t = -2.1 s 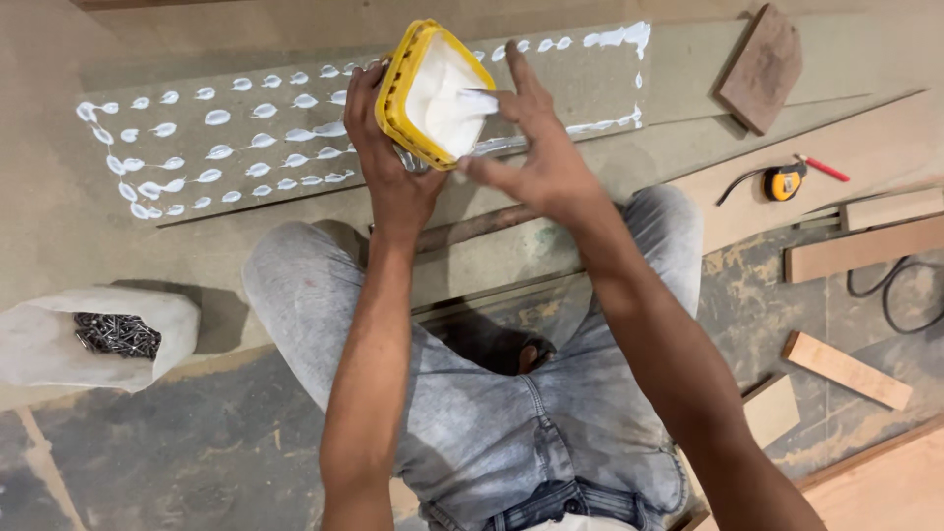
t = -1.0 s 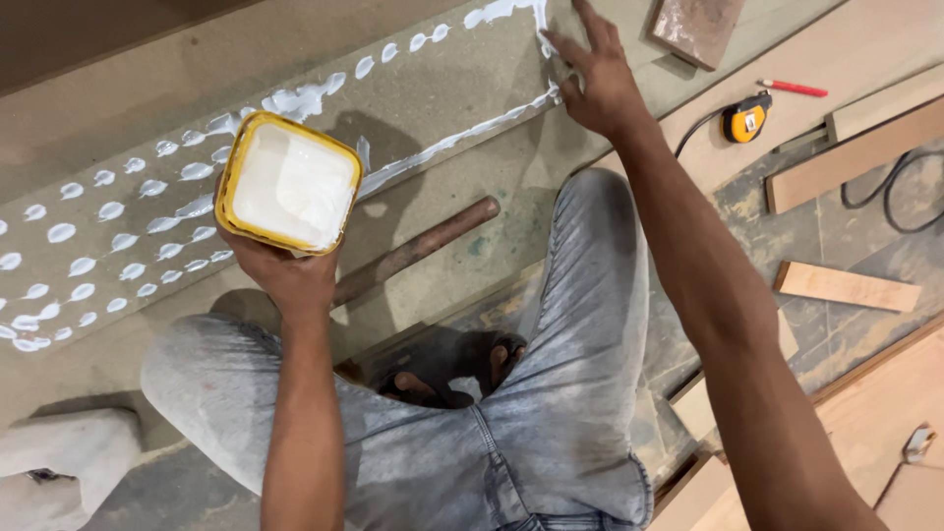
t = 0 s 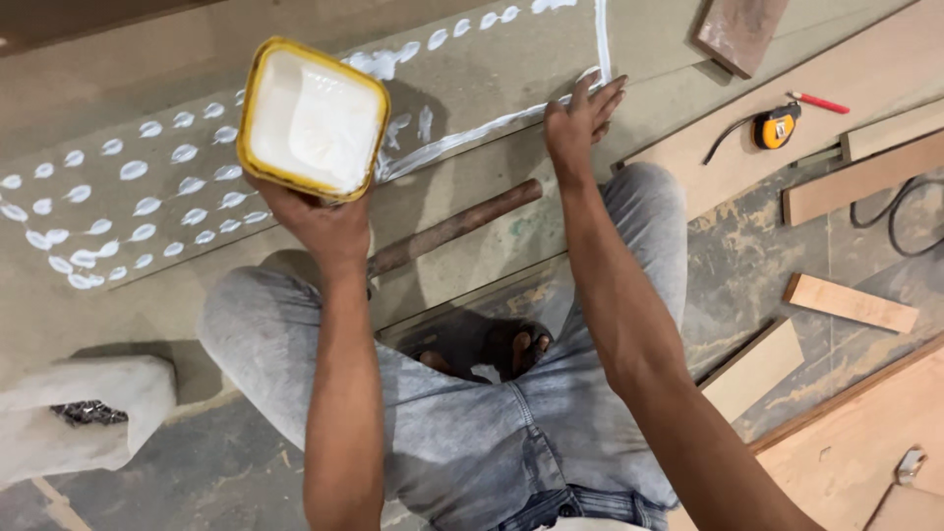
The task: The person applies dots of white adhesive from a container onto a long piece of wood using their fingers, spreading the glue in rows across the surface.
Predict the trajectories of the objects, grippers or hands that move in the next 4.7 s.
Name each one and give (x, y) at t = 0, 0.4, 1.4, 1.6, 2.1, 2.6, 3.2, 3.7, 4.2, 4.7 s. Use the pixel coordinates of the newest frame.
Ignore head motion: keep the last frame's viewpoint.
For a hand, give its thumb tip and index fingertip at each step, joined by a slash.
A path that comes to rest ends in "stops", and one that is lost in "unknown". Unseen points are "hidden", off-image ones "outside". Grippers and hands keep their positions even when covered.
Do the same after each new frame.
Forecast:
yellow tub of white glue: (313, 121) (297, 123) (342, 127) (329, 117) (288, 105) (291, 112) (259, 99) (242, 103) (301, 117) (293, 98)
left hand: (370, 157)/(262, 133) (360, 161)/(245, 138) (395, 169)/(265, 117) (383, 155)/(246, 110) (352, 141)/(209, 98) (353, 150)/(228, 116) (327, 145)/(203, 119) (317, 140)/(164, 113) (362, 159)/(226, 114) (352, 137)/(207, 107)
right hand: (554, 105)/(593, 68) (485, 144)/(527, 100) (390, 233)/(366, 135) (412, 185)/(389, 110) (526, 104)/(537, 47) (574, 60)/(619, 17) (454, 116)/(461, 54) (416, 136)/(389, 76) (361, 229)/(343, 145) (423, 203)/(391, 167)

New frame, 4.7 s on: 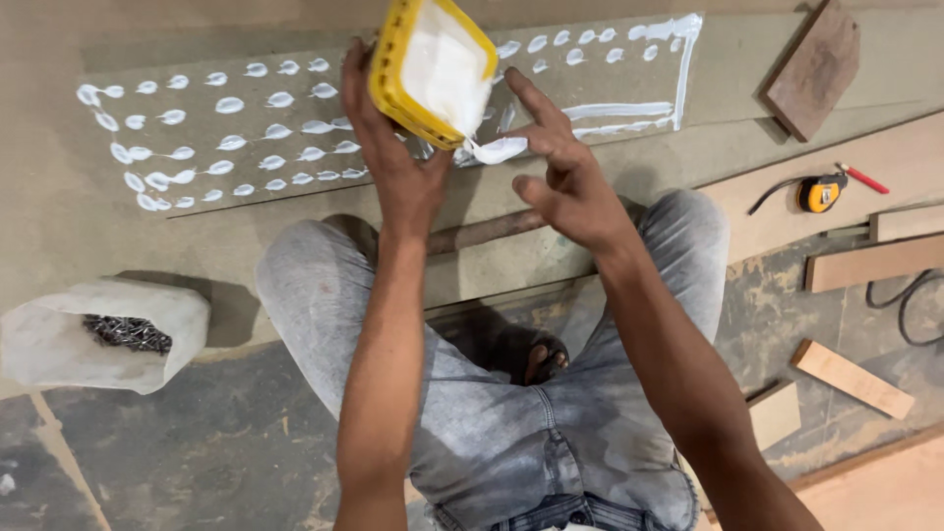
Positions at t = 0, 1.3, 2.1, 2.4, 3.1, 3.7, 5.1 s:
yellow tub of white glue: (434, 71) (380, 74) (388, 76) (399, 77) (448, 89) (441, 79) (419, 82)
left hand: (466, 118)/(367, 62) (422, 129)/(323, 97) (434, 129)/(331, 90) (444, 127)/(343, 80) (472, 132)/(391, 67) (478, 129)/(382, 63) (458, 130)/(355, 68)
right hand: (521, 189)/(506, 150) (642, 124)/(656, 96) (540, 150)/(538, 128) (554, 135)/(569, 85) (477, 192)/(500, 98) (503, 186)/(494, 109) (498, 176)/(516, 110)

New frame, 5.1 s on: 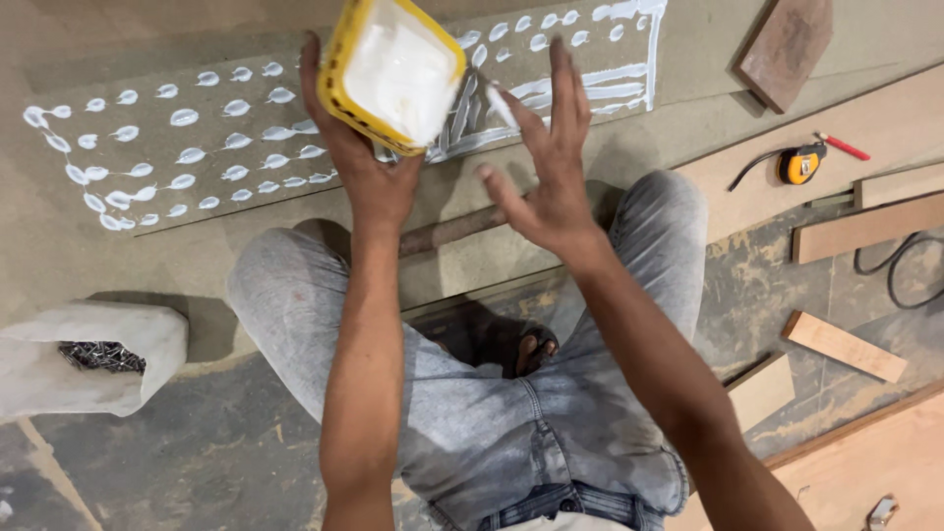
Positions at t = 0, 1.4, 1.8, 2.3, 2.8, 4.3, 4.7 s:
yellow tub of white glue: (391, 74) (383, 79) (381, 77) (367, 79) (412, 82) (334, 73) (338, 75)
left hand: (437, 120)/(322, 65) (430, 119)/(317, 73) (428, 120)/(313, 72) (419, 120)/(302, 76) (444, 132)/(345, 65) (390, 129)/(275, 101) (392, 129)/(277, 97)
right hand: (482, 165)/(495, 96) (618, 95)/(646, 56) (559, 110)/(584, 63) (487, 149)/(489, 89) (436, 207)/(432, 93) (579, 145)/(574, 110) (530, 151)/(565, 100)

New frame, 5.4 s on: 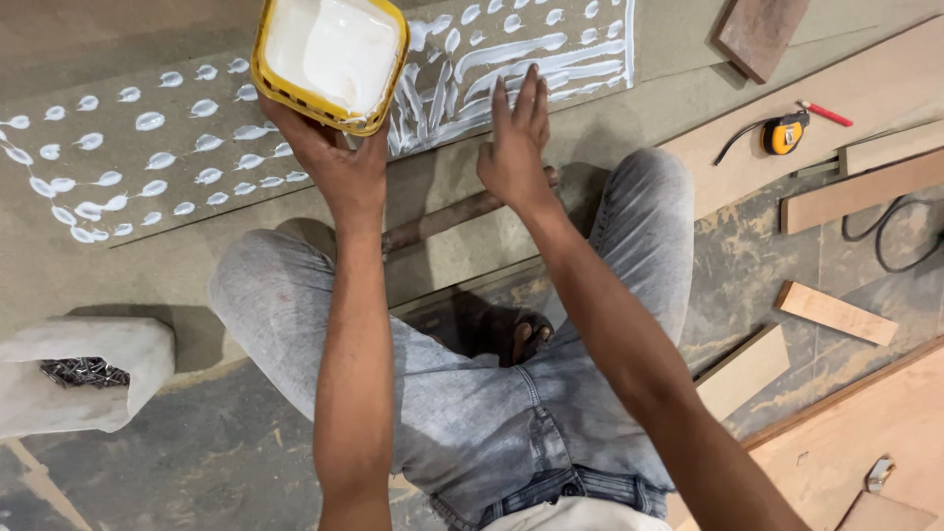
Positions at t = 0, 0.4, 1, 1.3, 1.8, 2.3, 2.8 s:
yellow tub of white glue: (330, 58) (320, 61) (396, 93) (562, 119) (682, 91) (684, 89) (663, 83)
dark brown pointed wood offcut: (763, 32) (763, 32) (763, 32) (763, 32) (751, 2) (751, 81) (714, 52)
left hand: (387, 108)/(274, 79) (383, 109)/(265, 84) (435, 146)/(341, 102) (580, 171)/(528, 108) (671, 135)/(652, 52) (678, 130)/(670, 54) (457, 162)/(455, 150)
right hand: (496, 145)/(497, 76) (527, 115)/(508, 101) (607, 150)/(631, 88) (654, 169)/(713, 103) (689, 32)/(779, 13) (703, 131)/(802, 72) (650, 89)/(734, 32)

